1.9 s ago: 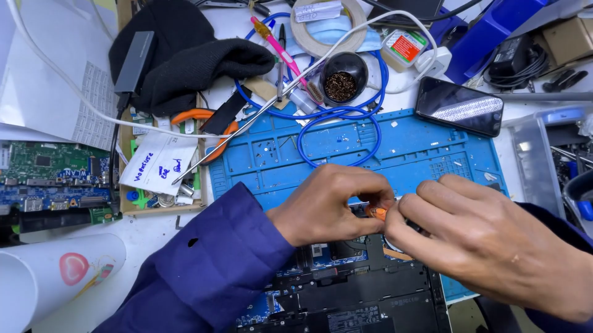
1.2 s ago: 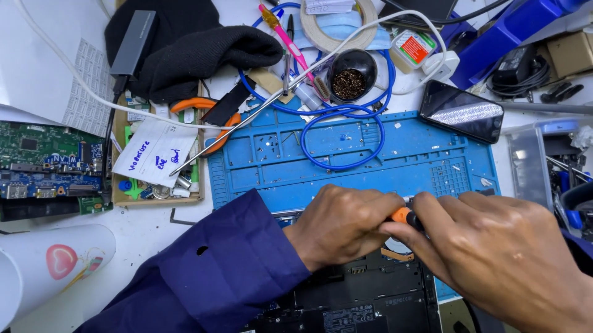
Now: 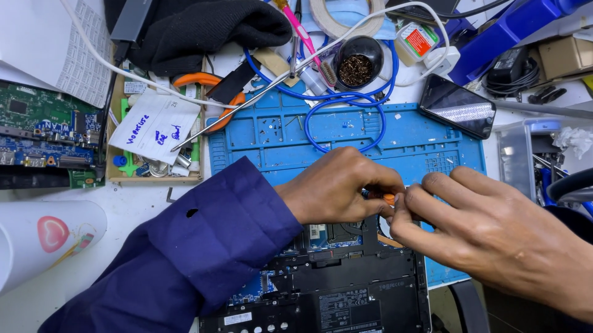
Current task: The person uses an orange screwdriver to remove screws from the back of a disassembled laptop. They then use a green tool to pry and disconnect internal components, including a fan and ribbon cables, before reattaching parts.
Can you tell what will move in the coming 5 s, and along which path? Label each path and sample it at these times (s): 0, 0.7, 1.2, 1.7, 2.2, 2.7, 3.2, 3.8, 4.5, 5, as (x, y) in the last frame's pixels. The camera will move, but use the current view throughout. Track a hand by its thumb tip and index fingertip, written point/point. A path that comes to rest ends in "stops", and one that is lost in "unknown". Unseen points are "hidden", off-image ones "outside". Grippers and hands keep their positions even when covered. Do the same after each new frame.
orange screwdriver: (391, 199) (388, 202) (391, 199) (400, 197) (393, 199) (375, 204) (397, 197) (397, 187) (430, 198) (428, 198)
left hand: (387, 204)/(390, 203) (377, 201)/(386, 209) (385, 204)/(389, 200) (390, 215)/(392, 196) (382, 202)/(379, 201) (356, 202)/(367, 214) (378, 200)/(396, 198) (390, 206)/(383, 186) (349, 183)/(364, 163) (280, 104)/(292, 116)
right hand: (410, 219)/(411, 212) (430, 212)/(406, 216) (432, 207)/(418, 195) (403, 213)/(446, 218) (426, 222)/(402, 217) (397, 231)/(391, 232) (426, 208)/(408, 208) (386, 222)/(422, 169) (439, 203)/(453, 192) (430, 204)/(449, 192)

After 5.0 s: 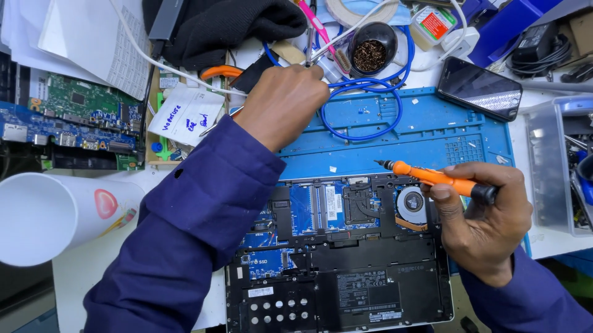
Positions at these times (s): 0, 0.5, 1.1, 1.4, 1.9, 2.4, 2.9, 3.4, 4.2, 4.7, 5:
orange screwdriver: (438, 179) (426, 181) (423, 183) (420, 183) (412, 193) (331, 187) (317, 190) (326, 190) (332, 190) (323, 191) (329, 188)
left hand: (293, 94)/(305, 105) (295, 95)/(308, 106) (297, 102)/(307, 110) (275, 101)/(282, 106) (320, 215)/(311, 170) (281, 203)/(282, 182) (253, 185)/(259, 176) (252, 183)/(246, 192) (252, 184)/(247, 181) (256, 187)/(254, 178) (257, 186)/(254, 177)
right hand: (440, 184)/(460, 172) (428, 187)/(449, 176) (421, 189)/(440, 177) (421, 191)/(438, 176) (406, 202)/(415, 197) (343, 200)/(340, 185) (319, 206)/(326, 194) (325, 203)/(334, 193) (357, 192)/(311, 182) (327, 195)/(313, 191) (352, 200)/(352, 189)

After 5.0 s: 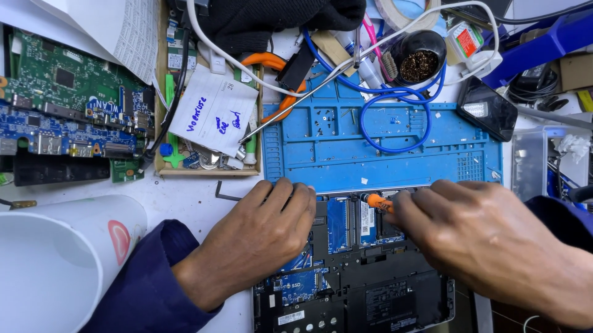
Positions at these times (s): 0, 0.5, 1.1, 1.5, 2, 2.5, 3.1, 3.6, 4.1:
orange screwdriver: (385, 204) (379, 207) (376, 205) (390, 202) (379, 201) (400, 200) (411, 209) (416, 201) (405, 191)
left hand: (310, 203)/(304, 192) (303, 202)/(304, 190) (301, 201)/(306, 189) (305, 200)/(303, 192) (307, 199)/(299, 193) (303, 200)/(304, 192) (363, 232)/(371, 196) (413, 206)/(412, 194) (391, 195)/(399, 192)
right hand: (414, 220)/(415, 208) (381, 219)/(400, 220) (379, 217)/(399, 225) (384, 217)/(436, 229) (378, 209)/(413, 217) (395, 203)/(399, 193) (414, 215)/(387, 221) (407, 221)/(433, 193) (429, 225)/(416, 207)

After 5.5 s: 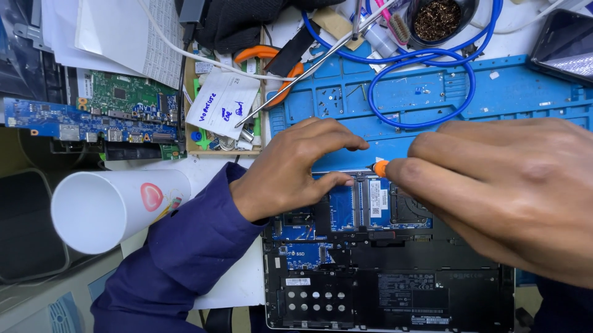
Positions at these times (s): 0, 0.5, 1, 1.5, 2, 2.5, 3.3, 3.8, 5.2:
orange screwdriver: hidden hidden (379, 178) (316, 187) (313, 177) (339, 158) (329, 159) (336, 164) (326, 170)
left hand: (358, 184)/(367, 148) (322, 118)/(330, 110) (357, 188)/(370, 156) (310, 189)/(323, 169) (276, 170)/(288, 149) (281, 172)/(288, 150) (283, 170)/(291, 151) (268, 187)/(279, 165) (241, 195)/(266, 170)

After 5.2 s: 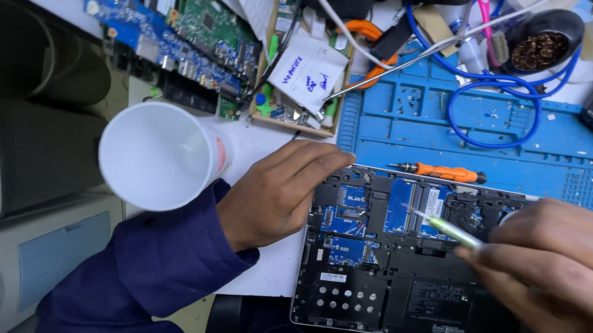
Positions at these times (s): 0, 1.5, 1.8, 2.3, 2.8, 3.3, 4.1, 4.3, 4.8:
thin green screwdriver: (452, 231) (351, 192) (353, 190) (342, 188) (340, 193) (339, 198) (326, 183) (329, 184) (338, 187)
left hand: (303, 178)/(349, 157) (305, 192)/(351, 155) (317, 193)/(352, 154) (300, 199)/(343, 145) (319, 193)/(335, 193) (333, 196)/(337, 186) (333, 190)/(337, 174) (312, 186)/(333, 188) (329, 189)/(342, 176)
right hand: (431, 259)/(445, 249) (339, 198)/(339, 186) (338, 198)/(339, 184) (337, 206)/(343, 184) (343, 193)/(327, 200) (327, 216)/(345, 182) (353, 180)/(349, 182) (361, 173)/(368, 185) (352, 188)/(370, 193)

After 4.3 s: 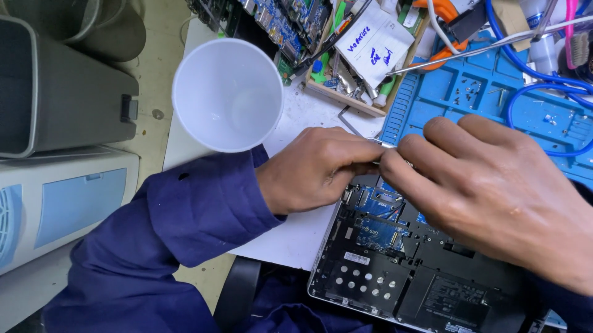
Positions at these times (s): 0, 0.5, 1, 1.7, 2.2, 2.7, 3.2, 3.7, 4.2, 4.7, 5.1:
thin green screwdriver: (376, 165) (385, 168) (389, 177) (387, 176) (385, 176) (370, 165) (376, 165) (404, 172) (401, 167) (401, 162) (392, 169)
left hand: (355, 165)/(379, 169) (373, 170)/(391, 158) (369, 169)/(384, 164) (375, 170)/(391, 154) (378, 174)/(387, 165) (383, 175)/(386, 160) (380, 175)/(393, 157) (382, 174)/(399, 150) (371, 166)/(385, 154) (364, 183)/(379, 150) (340, 158)/(361, 157)
right hand: (413, 158)/(417, 170) (402, 170)/(420, 178) (399, 172)/(393, 169) (389, 181)/(394, 174) (373, 193)/(431, 185) (386, 180)/(402, 172) (383, 177)/(407, 172) (389, 178)/(399, 174) (391, 174)/(393, 170) (418, 179)/(412, 173) (414, 186)/(407, 177)

